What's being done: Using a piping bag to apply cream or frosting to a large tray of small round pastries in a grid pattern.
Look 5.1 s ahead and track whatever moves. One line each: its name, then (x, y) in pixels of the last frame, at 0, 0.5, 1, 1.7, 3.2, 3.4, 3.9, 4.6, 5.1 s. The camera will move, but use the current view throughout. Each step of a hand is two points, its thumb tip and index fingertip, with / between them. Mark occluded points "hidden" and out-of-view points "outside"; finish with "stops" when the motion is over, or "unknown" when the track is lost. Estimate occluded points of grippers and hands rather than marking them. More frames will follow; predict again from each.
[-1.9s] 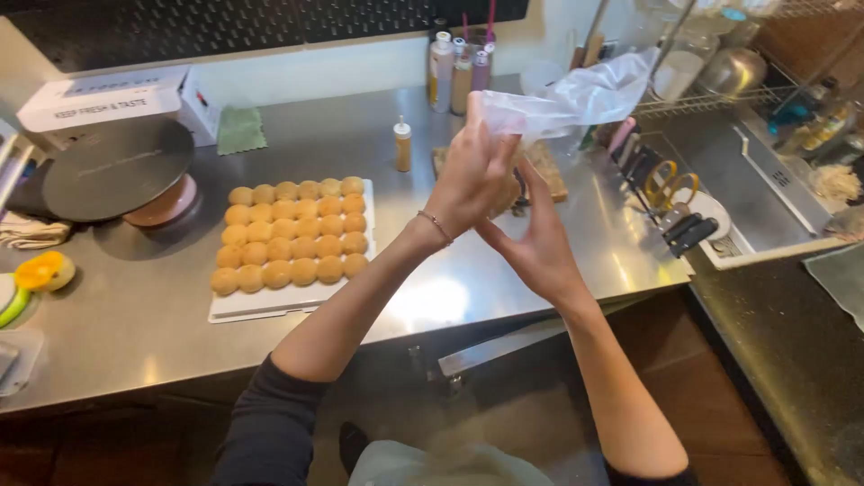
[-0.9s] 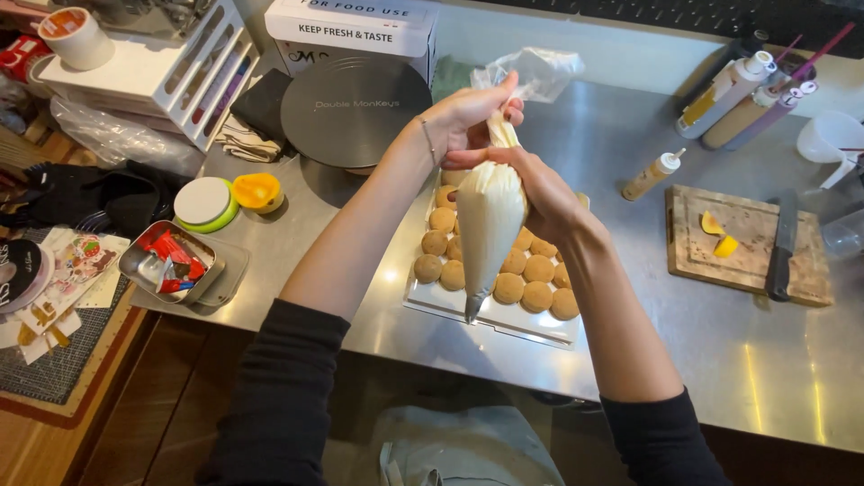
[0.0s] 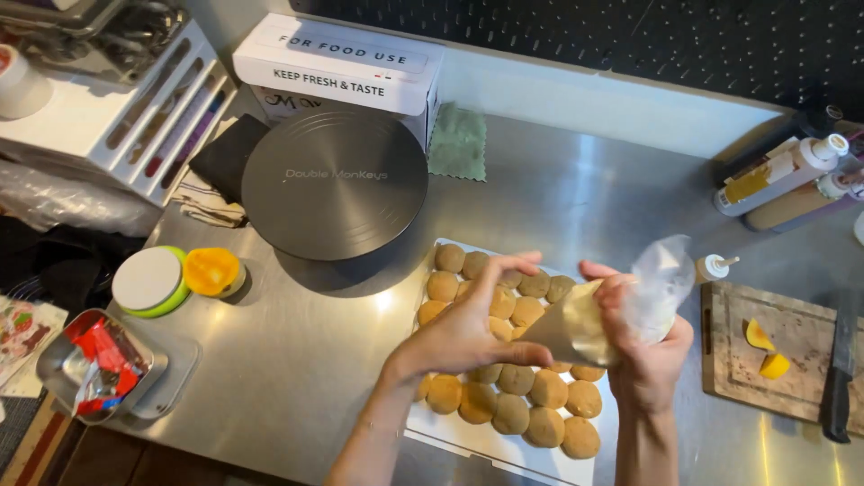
cream-filled piping bag: (583, 324) (540, 298) (537, 308) (549, 305) (530, 310) (530, 312) (528, 307) (519, 307) (513, 312)
left hand: (545, 359)/(533, 276) (500, 290)/(525, 263) (494, 302)/(537, 304) (455, 271)/(464, 266) (491, 305)/(541, 312) (491, 309)/(539, 316) (488, 300)/(535, 307) (478, 300)/(530, 305) (473, 305)/(526, 309)
right hand: (603, 299)/(601, 300) (570, 279)/(576, 270) (565, 294)/(556, 288) (590, 304)/(600, 306) (557, 298)/(549, 293) (555, 293)/(543, 300) (559, 296)/(543, 307) (550, 299)/(533, 315) (544, 305)/(523, 313)

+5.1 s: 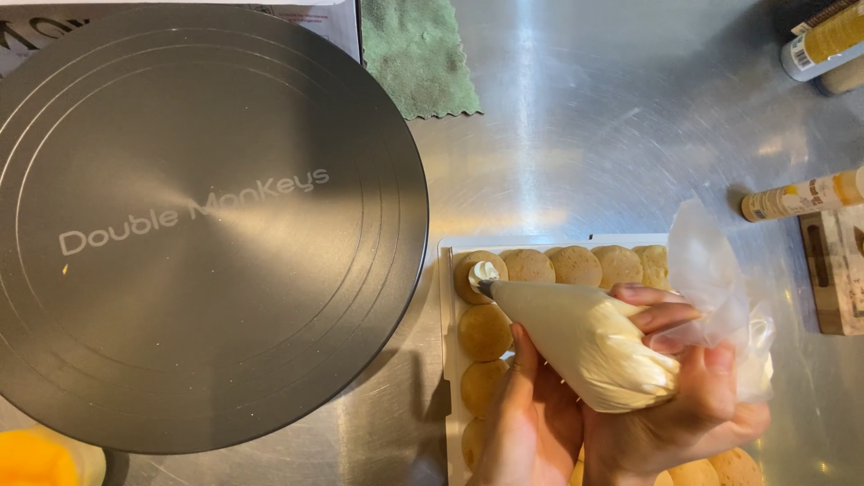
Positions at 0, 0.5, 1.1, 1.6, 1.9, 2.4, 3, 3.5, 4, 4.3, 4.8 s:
cream-filled piping bag: (598, 340) (603, 346) (617, 330) (679, 335) (668, 337) (652, 330) (639, 337) (639, 351) (651, 348) (657, 333) (729, 339)
left hand: (517, 330)/(583, 303) (525, 336)/(589, 310) (534, 317)/(600, 292) (578, 336)/(610, 299) (581, 329)/(638, 320) (570, 318)/(633, 312) (556, 327)/(615, 311) (556, 336)/(624, 313) (572, 336)/(629, 318) (573, 322)/(632, 308) (647, 336)/(694, 323)
right hand: (697, 352)/(648, 363) (704, 353)/(650, 377) (721, 335)/(667, 352) outside/(812, 317) (833, 350)/(723, 370) (795, 339)/(704, 360) (781, 343)/(685, 349) (769, 353)/(684, 385) (794, 353)/(703, 382) (806, 341)/(710, 369) outside/(800, 361)

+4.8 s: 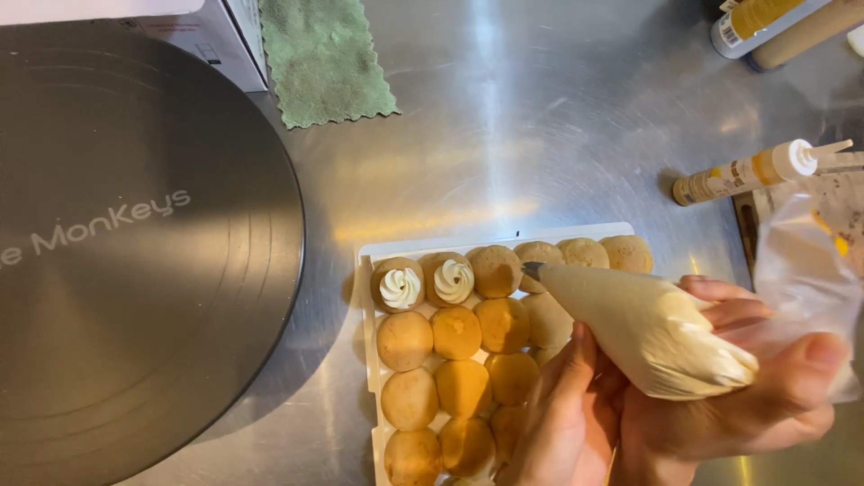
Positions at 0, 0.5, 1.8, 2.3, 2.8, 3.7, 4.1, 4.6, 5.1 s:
cream-filled piping bag: (651, 328) (631, 317) (616, 339) (632, 332) (654, 312) (667, 316) (659, 324) (659, 336) (672, 329)
left hand: (580, 329)/(628, 312) (559, 323)/(604, 304) (548, 340)/(584, 311) (566, 333)/(603, 305) (569, 319)/(604, 283) (593, 318)/(627, 299) (584, 326)/(621, 305) (582, 333)/(630, 313) (596, 331)/(637, 315)
right hand: (826, 358)/(714, 347) (786, 325)/(684, 334) (768, 343)/(659, 370) (791, 340)/(679, 369) (852, 349)/(726, 321) (848, 329)/(721, 353) (841, 340)/(708, 365) (832, 336)/(704, 379) (850, 336)/(725, 368)

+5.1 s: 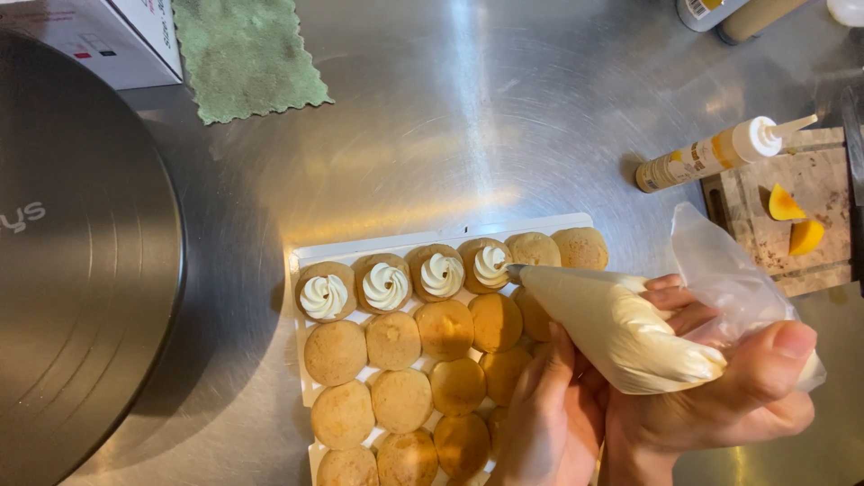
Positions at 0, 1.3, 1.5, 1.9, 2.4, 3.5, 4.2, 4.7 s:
cream-filled piping bag: (629, 328) (668, 312) (663, 312) (655, 327) (655, 335) (724, 322) (713, 314) (705, 316)
left hand: (557, 329)/(602, 310) (596, 312)/(639, 299) (593, 314)/(636, 297) (581, 327)/(628, 307) (580, 335)/(627, 318) (640, 326)/(672, 302) (636, 314)/(684, 304) (625, 319)/(677, 300)
right hand: (799, 340)/(679, 371) outside/(724, 359) outside/(719, 359) (828, 356)/(812, 339) (862, 344)/(744, 389) outside/(822, 364) outside/(808, 365) outside/(860, 344)

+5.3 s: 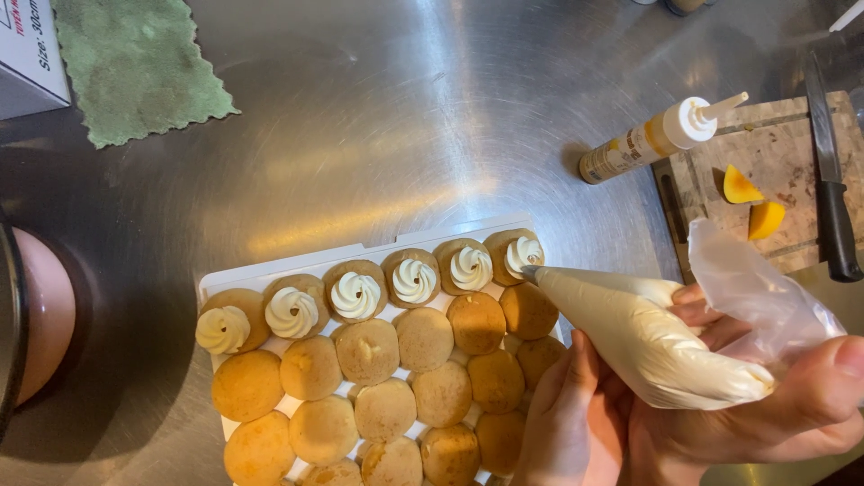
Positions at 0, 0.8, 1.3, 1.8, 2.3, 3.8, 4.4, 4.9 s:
cream-filled piping bag: (648, 336) (667, 310) (624, 365) (428, 442) (387, 453) (405, 467) (417, 436) (469, 429)
left hand: (577, 335)/(625, 314) (593, 308)/(650, 291) (628, 406)/(573, 317) (384, 424)/(422, 365) (360, 428)/(416, 373) (373, 445)/(426, 390) (357, 447)/(414, 367) (429, 409)/(476, 374)
right hand: outside/(803, 347) outside/(757, 358) (834, 377)/(728, 344) outside/(455, 459) outside/(397, 438) outside/(402, 460) outside outside

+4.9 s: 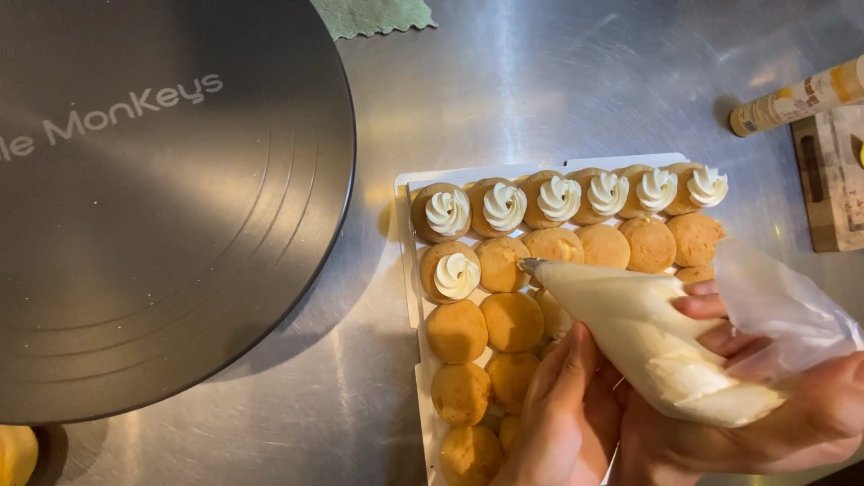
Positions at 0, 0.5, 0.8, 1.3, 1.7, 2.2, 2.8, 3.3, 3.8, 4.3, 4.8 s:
cream-filled piping bag: (651, 337) (644, 332) (634, 337) (638, 356) (650, 355) (647, 335) (687, 348) (682, 341) (680, 349) (683, 359) (693, 344)
left hand: (583, 330)/(623, 304) (574, 323)/(614, 302) (563, 329)/(609, 296) (562, 346)/(610, 313) (577, 343)/(624, 312) (575, 326)/(612, 301) (614, 328)/(659, 300) (608, 316)/(657, 293) (596, 330)/(638, 303) (601, 340)/(643, 315) (616, 321)/(674, 296)
right hand: (857, 378)/(735, 382) (858, 373)/(715, 329) (846, 382)/(719, 325) (839, 372)/(665, 335) (863, 377)/(690, 339) (739, 342)/(705, 340) (827, 351)/(749, 341) (741, 325)/(725, 303) (806, 327)/(726, 316) outside/(738, 326) (720, 314)/(729, 318)

